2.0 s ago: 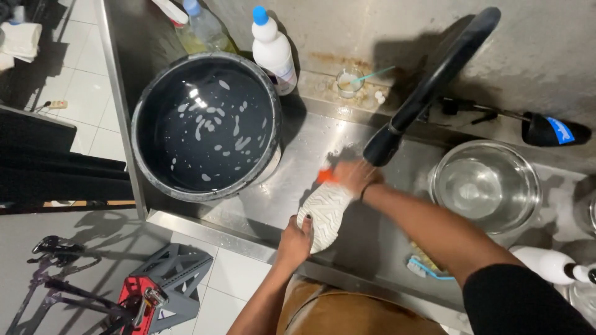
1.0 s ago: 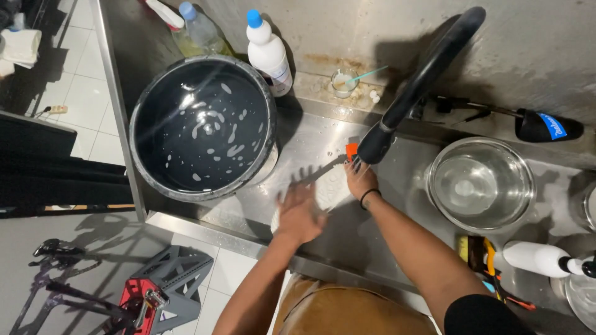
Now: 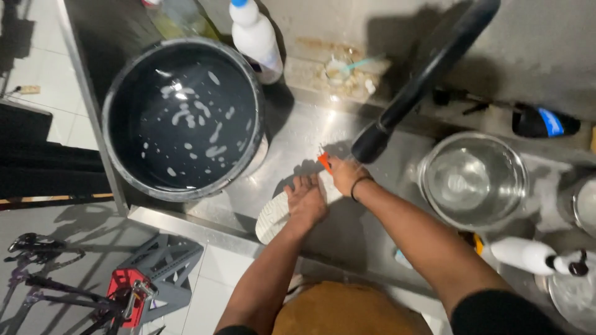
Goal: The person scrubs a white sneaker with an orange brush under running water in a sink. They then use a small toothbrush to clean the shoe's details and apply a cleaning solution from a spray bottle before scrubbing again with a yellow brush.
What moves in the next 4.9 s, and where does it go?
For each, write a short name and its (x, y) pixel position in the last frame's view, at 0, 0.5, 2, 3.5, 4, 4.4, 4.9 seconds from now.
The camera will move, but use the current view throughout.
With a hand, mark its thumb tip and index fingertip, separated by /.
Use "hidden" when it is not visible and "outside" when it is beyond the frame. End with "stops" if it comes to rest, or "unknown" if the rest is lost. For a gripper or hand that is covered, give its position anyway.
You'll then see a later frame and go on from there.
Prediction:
white sneaker: (296, 203) (294, 201) (295, 203) (324, 193) (325, 168) (318, 166) (318, 161)
orange scrub brush: (326, 164) (346, 192) (345, 184) (346, 142) (376, 166) (374, 167) (362, 165)
left hand: (326, 201)/(314, 177) (317, 203)/(308, 176) (314, 208)/(309, 176) (335, 212)/(319, 156) (336, 192)/(319, 150) (325, 191)/(312, 151) (330, 187)/(309, 149)
right hand: (332, 170)/(328, 164) (352, 191)/(347, 188) (354, 187)/(345, 181) (338, 167)/(331, 166) (391, 159)/(386, 160) (387, 162)/(394, 172) (374, 158)/(382, 166)

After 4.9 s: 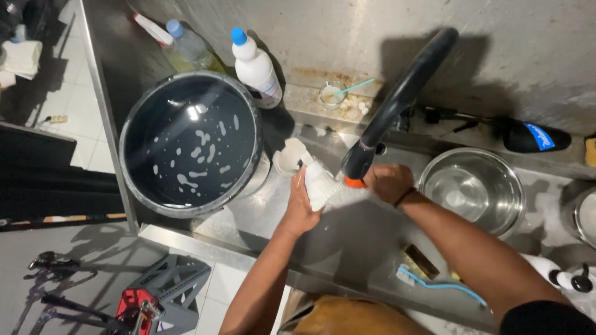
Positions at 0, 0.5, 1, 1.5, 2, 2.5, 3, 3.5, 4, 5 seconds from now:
white sneaker: (313, 179) (311, 172) (314, 171) (312, 188) (318, 182) (321, 180) (323, 182) (322, 183) (329, 187) (335, 170)
orange scrub brush: (357, 182) (351, 184) (360, 184) (345, 182) (329, 192) (323, 200) (331, 196) (335, 190) (335, 209) (337, 199)
left hand: (325, 203)/(304, 168) (325, 198)/(299, 164) (318, 205)/(289, 160) (307, 213)/(297, 185) (310, 212)/(303, 175) (313, 212)/(304, 177) (314, 218)/(309, 180) (315, 221)/(308, 185) (313, 223)/(311, 191) (321, 209)/(318, 170)
right hand: (367, 175)/(376, 182) (362, 181)/(369, 188) (370, 179)/(375, 191) (358, 181)/(364, 186) (342, 194)/(346, 199) (330, 193)/(335, 205) (339, 192)/(346, 201) (342, 191)/(350, 198) (338, 200)/(345, 209) (346, 188)/(351, 203)

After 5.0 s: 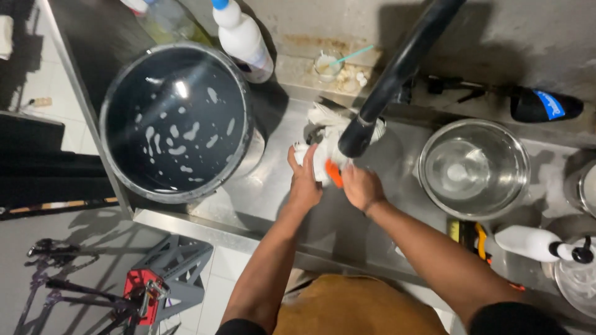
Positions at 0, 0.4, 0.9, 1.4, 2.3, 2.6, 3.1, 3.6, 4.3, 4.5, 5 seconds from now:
white sneaker: (333, 144) (323, 146) (318, 150) stops
orange scrub brush: (335, 174) (360, 176) (367, 141) (346, 134) (339, 188) (345, 197) (346, 176) (344, 155) (335, 162) (360, 154) (364, 135)
left hand: (319, 185)/(315, 144) (316, 180)/(294, 157) (406, 217)/(416, 223) (411, 225)/(412, 245) (357, 203)/(353, 196) (349, 193)/(346, 188) (347, 192)/(344, 191) (341, 172)/(342, 173) (344, 174)/(347, 171) (346, 175)/(347, 173) (400, 207)/(446, 221)
right hand: (345, 163)/(350, 177) (369, 174)/(374, 192) (363, 133)/(362, 137) (354, 134)/(350, 139) (340, 203)/(349, 203) (353, 199)/(367, 206) (353, 182)/(366, 185) (348, 164)/(363, 160) (340, 168)/(349, 172) (364, 157)/(377, 167) (361, 124)/(367, 125)

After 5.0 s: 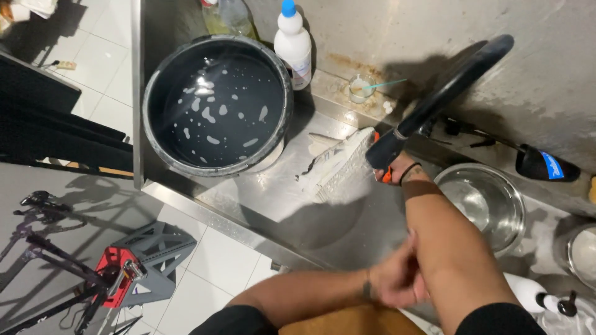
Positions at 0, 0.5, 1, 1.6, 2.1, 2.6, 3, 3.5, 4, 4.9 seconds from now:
orange scrub brush: (380, 162) (393, 168) (388, 184) (343, 183) (361, 201) (346, 185) (335, 189) (337, 190) (351, 181) (337, 184)
left hand: (411, 232)/(453, 252) (437, 252)/(445, 272) (337, 206)/(320, 192) (328, 206)/(331, 163) (328, 207)/(329, 167) (325, 210)/(324, 169) (323, 209)/(319, 170) (320, 213)/(321, 171) (319, 211)/(321, 165) (320, 215)/(312, 177)
right hand: (379, 152)/(385, 153) (384, 153)/(393, 157) (381, 174)/(381, 181) (350, 196)/(348, 180) (373, 217)/(363, 200) (355, 198)/(349, 191) (346, 201)/(337, 193) (349, 200)/(341, 197) (362, 176)/(368, 181) (354, 177)/(353, 173)

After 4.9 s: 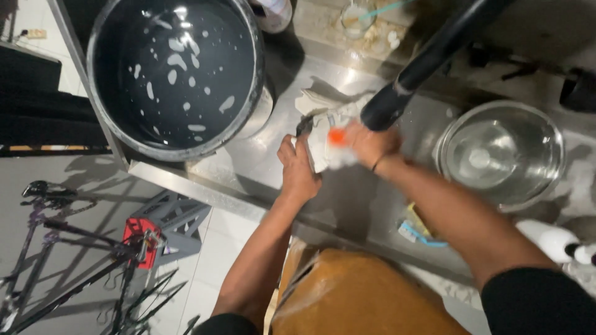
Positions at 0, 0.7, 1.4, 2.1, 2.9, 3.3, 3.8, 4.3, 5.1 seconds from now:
white sneaker: (333, 132) (332, 146) (343, 147) (345, 150) (357, 150) (356, 148) (355, 146) (354, 136) (352, 141)
orange scrub brush: (339, 138) (339, 137) (357, 133) (364, 136) (384, 137) (374, 141) (366, 151) (360, 141) (351, 171)
left hand: (318, 178)/(305, 137) (322, 192)/(308, 149) (324, 200)/(321, 150) (320, 193)/(321, 151) (325, 181)/(327, 165) (337, 169)/(335, 150) (342, 152)/(343, 153) (339, 150)/(332, 158) (336, 153)/(331, 156)
right hand: (358, 128)/(356, 123) (355, 126)/(364, 139) (372, 126)/(375, 138) (372, 131)/(374, 143) (383, 147)/(390, 132) (371, 155)/(383, 134) (361, 164)/(370, 148) (360, 152)/(364, 136) (355, 185)/(353, 162)

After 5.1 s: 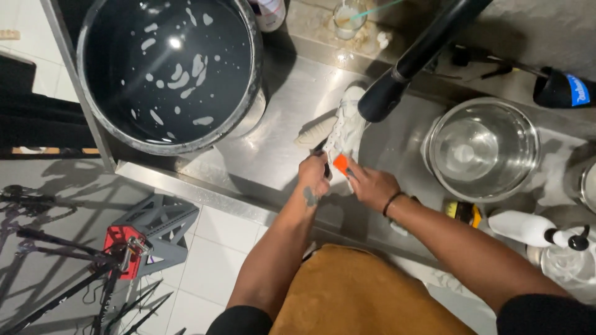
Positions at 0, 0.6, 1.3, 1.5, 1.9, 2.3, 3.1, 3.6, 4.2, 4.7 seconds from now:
white sneaker: (345, 138) (343, 133) (338, 134) (337, 136) (332, 136) (340, 130) (330, 124) (330, 124) (336, 123) (335, 130)
orange scrub brush: (344, 167) (341, 157) (346, 141) (343, 155) (357, 141) (338, 151) (328, 150) (330, 155) (330, 136) (370, 165)
left hand: (328, 150)/(323, 154) (322, 151)/(319, 150) (317, 151)/(315, 151) (320, 151)/(315, 150) (315, 152)/(321, 154) (324, 151)/(324, 153) (313, 145)/(310, 143) (314, 143)/(310, 143) (320, 145)/(315, 147) (321, 149)/(314, 144)
right hand: (348, 180)/(345, 158) (347, 170)/(342, 150) (349, 155)/(349, 137) (354, 166)/(343, 148) (359, 151)/(360, 129) (343, 166)/(339, 139) (337, 166)/(325, 145) (341, 167)/(329, 147) (335, 152)/(328, 128) (372, 174)/(378, 153)

